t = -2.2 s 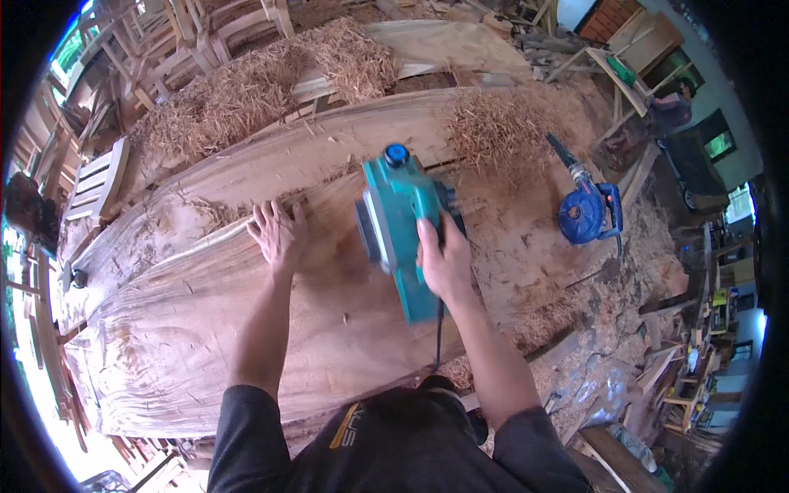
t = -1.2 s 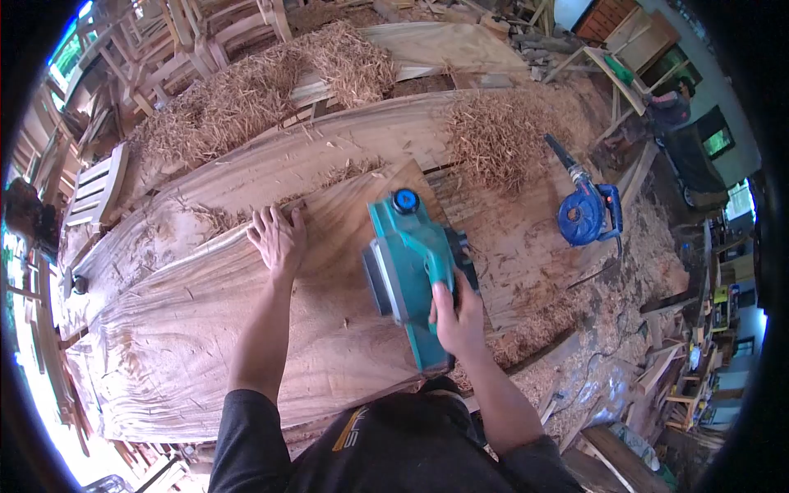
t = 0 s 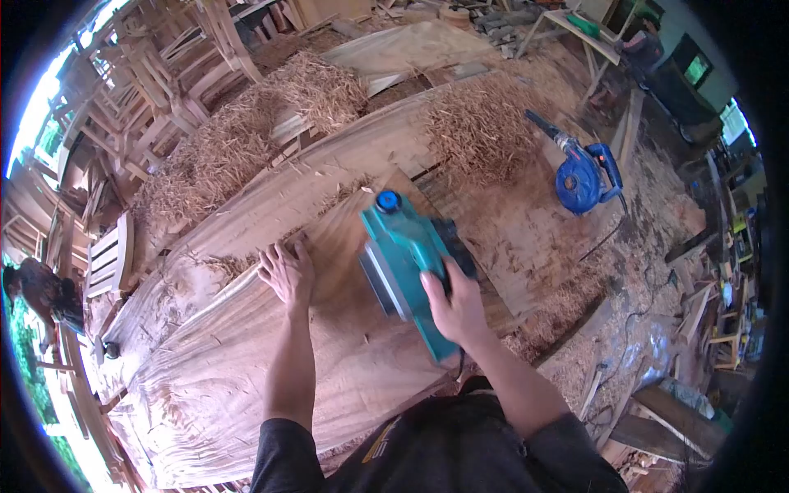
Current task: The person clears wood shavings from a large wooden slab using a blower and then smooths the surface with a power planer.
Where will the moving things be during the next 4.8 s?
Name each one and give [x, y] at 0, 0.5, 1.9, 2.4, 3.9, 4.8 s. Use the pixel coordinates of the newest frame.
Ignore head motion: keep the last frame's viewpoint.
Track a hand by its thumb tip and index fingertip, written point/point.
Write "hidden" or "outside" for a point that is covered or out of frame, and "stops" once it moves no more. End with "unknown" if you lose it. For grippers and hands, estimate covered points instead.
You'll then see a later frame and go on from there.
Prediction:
teal power planer: [413, 267] [438, 310] [426, 299] [406, 283] [430, 323] [468, 362]
right hand: [424, 276]/[433, 256] [462, 334]/[468, 308] [454, 325]/[455, 295] [426, 305]/[432, 282] [462, 350]/[458, 331] [497, 407]/[500, 382]

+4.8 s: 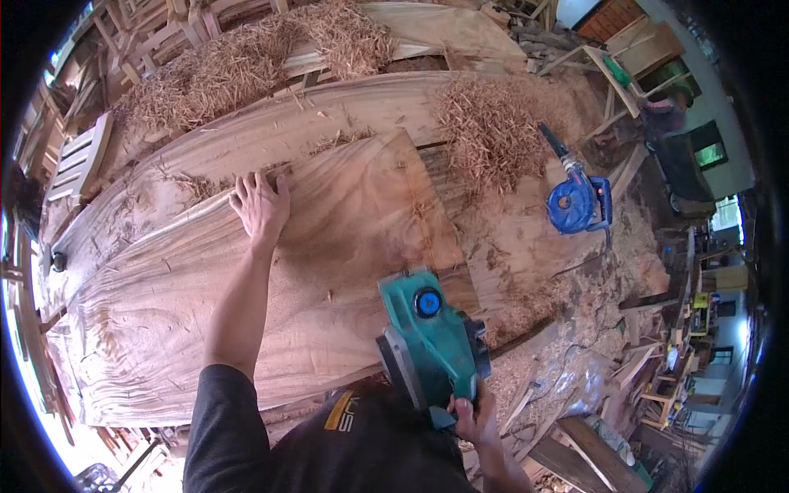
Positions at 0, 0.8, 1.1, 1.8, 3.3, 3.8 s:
teal power planer: [433, 346] [392, 207] [428, 337] [388, 190] [385, 187] [389, 219]
right hand: [455, 398]/[460, 374] [405, 206]/[413, 191] [449, 387]/[457, 358] [400, 172]/[398, 171] [400, 174]/[396, 183] [412, 229]/[408, 224]

